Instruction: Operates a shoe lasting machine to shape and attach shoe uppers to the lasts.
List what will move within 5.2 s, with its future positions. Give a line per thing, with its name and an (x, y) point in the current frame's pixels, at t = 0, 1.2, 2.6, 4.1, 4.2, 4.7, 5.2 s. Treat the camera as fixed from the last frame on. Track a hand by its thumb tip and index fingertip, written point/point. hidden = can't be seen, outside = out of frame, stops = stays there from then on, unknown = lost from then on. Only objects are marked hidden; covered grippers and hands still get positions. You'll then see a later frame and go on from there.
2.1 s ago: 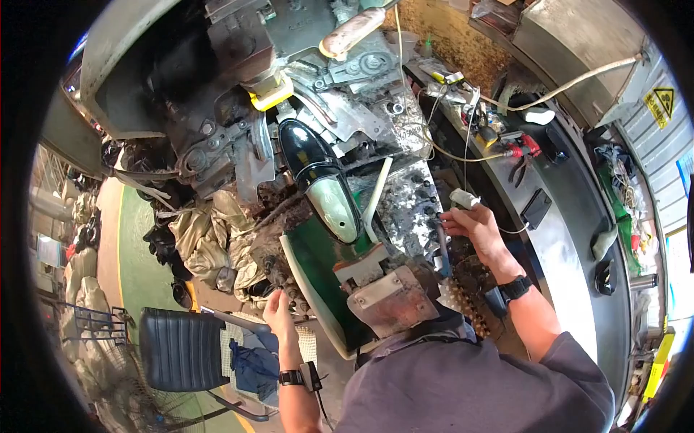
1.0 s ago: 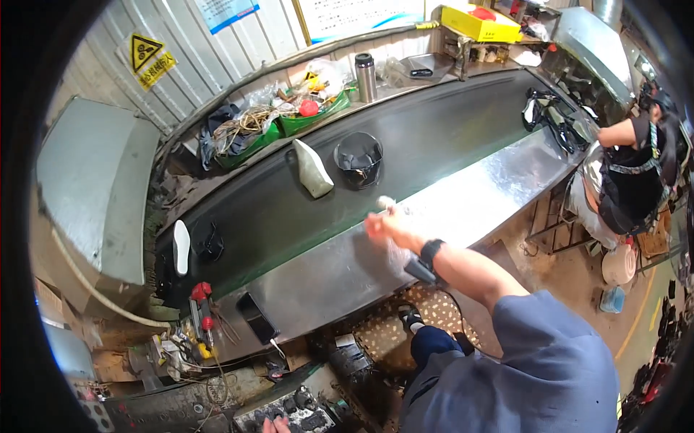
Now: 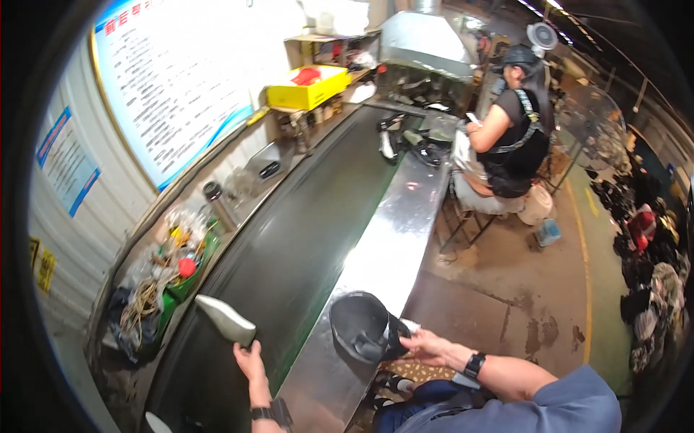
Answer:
black leather shoe upper: (367, 328) (372, 321) (341, 380) (336, 352) (336, 356) (334, 351) (331, 362)
green shoe last with white insole: (228, 322) (328, 358) (350, 367) hidden hidden hidden hidden
left hand: (256, 342)/(240, 339) (379, 377)/(379, 368) (295, 395)/(322, 363) (329, 373)/(326, 366) (325, 379)/(319, 370) (385, 389)/(328, 365) (275, 365)/(301, 348)
right hand: (402, 340)/(397, 332) (394, 332)/(381, 309) (385, 410)/(377, 383) (430, 352)/(398, 330) (431, 355)/(400, 334) (435, 359)/(406, 338) (402, 374)/(384, 358)

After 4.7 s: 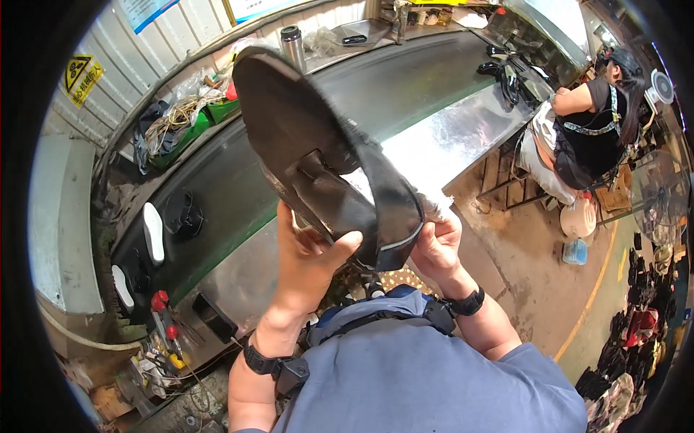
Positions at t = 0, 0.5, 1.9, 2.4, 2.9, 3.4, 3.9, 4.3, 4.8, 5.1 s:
black leather shoe upper: (329, 168) (319, 200) (336, 231) (291, 269) outside outside outside outside stops
green shoe last with white insole: hidden hidden (360, 250) (337, 291) outside outside outside outside outside outside
left hand: (356, 237)/(313, 180) (266, 184)/(301, 181) (315, 211)/(304, 215) (260, 241)/(253, 248) outside outside outside outside outside outside
right hand: (424, 234)/(408, 195) (381, 251)/(374, 220) (370, 286)/(368, 246) (307, 241)/(310, 253) outside/(255, 432) outside outside stops

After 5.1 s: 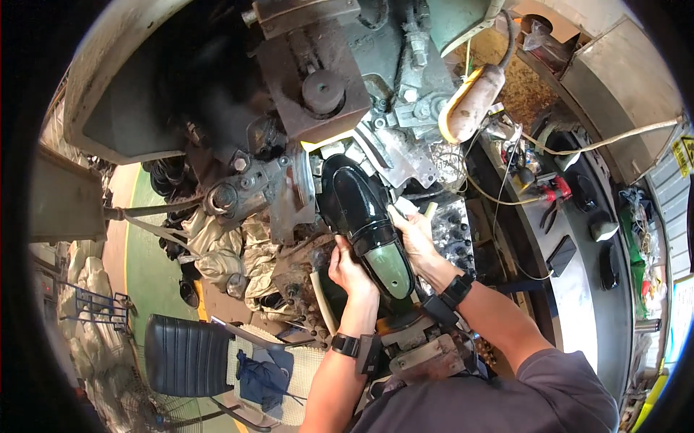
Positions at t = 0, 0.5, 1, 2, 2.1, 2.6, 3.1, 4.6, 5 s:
black glossy shoe on green last: hidden hidden hidden hidden hidden (310, 377) (496, 361) (618, 412) (618, 412)
black leather shoe upper: (609, 266) (609, 266) (609, 266) (609, 266) (609, 266) (609, 266) (609, 266) (609, 266) (622, 318)
left hand: (336, 237)/(349, 233) (335, 237)/(349, 230) (289, 287)/(295, 284) (358, 300)/(362, 295) (363, 305)/(363, 301) (229, 354)/(229, 327) (457, 288)/(471, 277) (603, 311)/(610, 300) (606, 325)/(608, 326)
right hand: (389, 207)/(385, 206) (393, 199)/(390, 208) (438, 210)/(428, 215) (466, 228)/(456, 230) (476, 240)/(466, 237) (456, 347)/(448, 320) (499, 418)/(554, 372) (549, 348)/(576, 332) (576, 369)/(567, 372)

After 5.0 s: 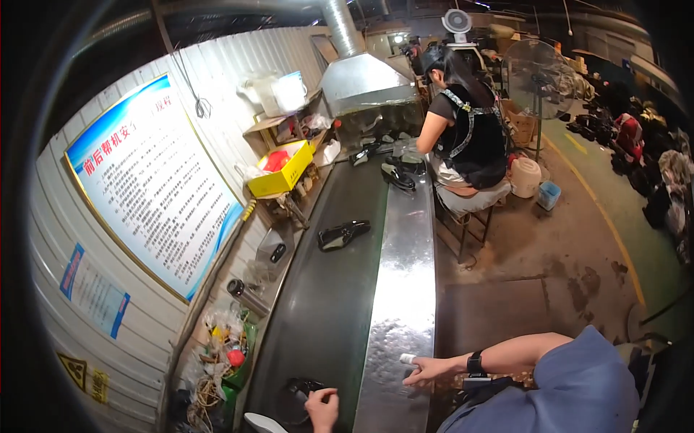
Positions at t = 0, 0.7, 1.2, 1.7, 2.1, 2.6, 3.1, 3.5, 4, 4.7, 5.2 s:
black leather shoe upper: (303, 396) (372, 391) (379, 376) (383, 390) (396, 426) (370, 424) (380, 421) (397, 417) (401, 421) outside hidden
green shoe last with white insole: (266, 423) (271, 430) (328, 431) outside outside (392, 425) (414, 414) (426, 407) (425, 410) outside hidden
left hand: (327, 398)/(323, 392) outside outside (392, 404)/(388, 399) (360, 430)/(367, 421) outside/(354, 422) (341, 421)/(345, 422) (356, 428)/(357, 432) (369, 421)/(365, 432) outside unknown
right hand: (404, 389)/(403, 375) (388, 371)/(385, 373) (399, 360)/(397, 363) (404, 384)/(388, 374) (433, 431)/(416, 411) (397, 420)/(396, 408) (437, 416)/(415, 410) (443, 413)/(411, 396) (446, 412)/(415, 402) outside unknown

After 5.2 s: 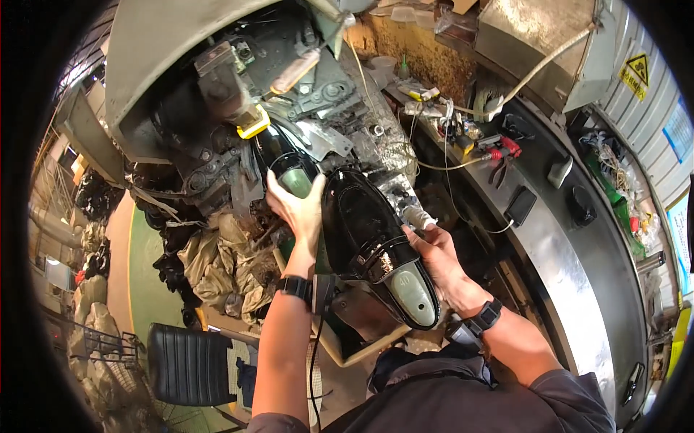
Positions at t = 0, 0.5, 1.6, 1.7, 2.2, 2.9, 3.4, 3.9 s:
black leather shoe upper: (369, 236) (304, 205) (292, 179) stops
green shoe last with white insole: (410, 290) (343, 246) (316, 215) (319, 214) (317, 216) (317, 208) stops
left hand: (317, 179)/(269, 173) (302, 256)/(289, 234) (287, 214)/(296, 209) (288, 214)/(297, 210) (289, 213)/(297, 214) (281, 229)/(291, 231) (313, 331)/(312, 329) (340, 298)/(344, 291)
right hand: (404, 229)/(401, 224) (343, 195)/(344, 196) (321, 179)/(320, 177) (321, 179)/(320, 177) (321, 180)/(320, 179) (340, 179)/(340, 179) (444, 203)/(442, 209) (436, 255)/(436, 256)

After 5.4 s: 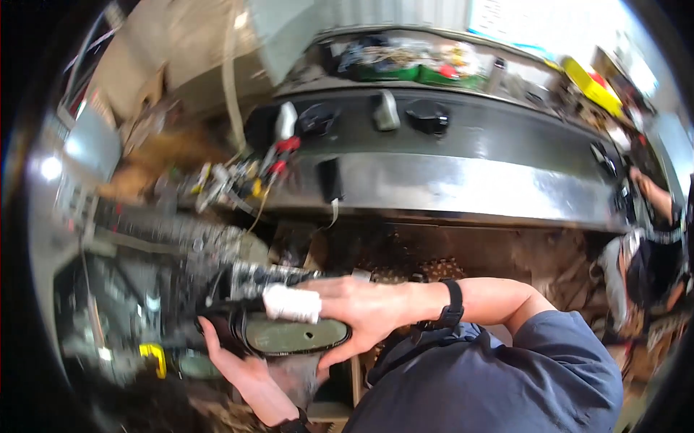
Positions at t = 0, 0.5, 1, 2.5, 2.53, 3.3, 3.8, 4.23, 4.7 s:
black leather shoe upper: (247, 328) (513, 159) (556, 120) stops
green shoe last with white insole: (293, 334) (507, 162) (554, 123) stops
black leather shoe upper: (427, 117) (427, 117) (429, 122) (485, 152) (484, 148) (451, 140) (450, 139) (474, 123) (475, 116)
green shoe last with white insole: (386, 110) (386, 110) (386, 110) (432, 158) (434, 160) (440, 108) (440, 108) hidden hidden
left hand: (200, 319)/(213, 305) (366, 246)/(363, 243) (352, 255)/(347, 261) (414, 185)/(430, 177) (421, 192)/(436, 185) (446, 107)/(460, 116) (433, 92)/(449, 109) (430, 91)/(442, 113) (452, 118)/(447, 122)
right hand: (327, 358)/(282, 302) (513, 168)/(504, 168) (447, 137)/(463, 147) (518, 195)/(507, 191) (518, 191)/(508, 187) (468, 145)/(467, 131) (468, 162)/(474, 158) (497, 137)/(497, 127) (525, 147)/(514, 135)

